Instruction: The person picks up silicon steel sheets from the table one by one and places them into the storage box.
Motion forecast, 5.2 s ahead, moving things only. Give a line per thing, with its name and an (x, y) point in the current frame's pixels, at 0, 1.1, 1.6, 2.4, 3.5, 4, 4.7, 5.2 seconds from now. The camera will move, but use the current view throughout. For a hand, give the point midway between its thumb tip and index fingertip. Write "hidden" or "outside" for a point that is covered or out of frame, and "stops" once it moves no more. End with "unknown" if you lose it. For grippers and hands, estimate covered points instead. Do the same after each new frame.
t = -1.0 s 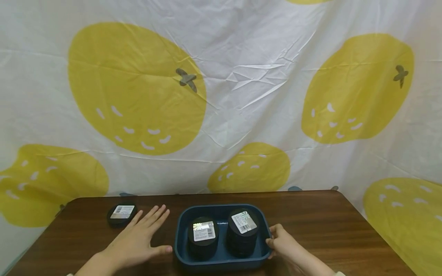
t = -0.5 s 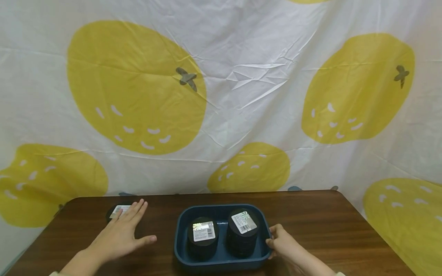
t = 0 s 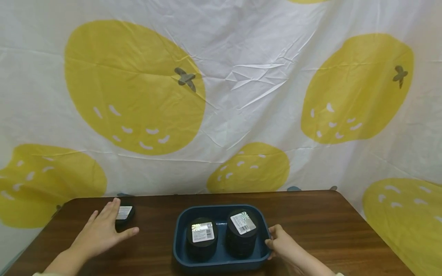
black round steel sheet pack with white label: (123, 215) (120, 213) (121, 213) (123, 216) (153, 214) (172, 214) (194, 223) (201, 227)
left hand: (132, 208) (119, 206) (122, 207) (125, 211) (156, 208) (174, 207) (194, 216) (200, 221)

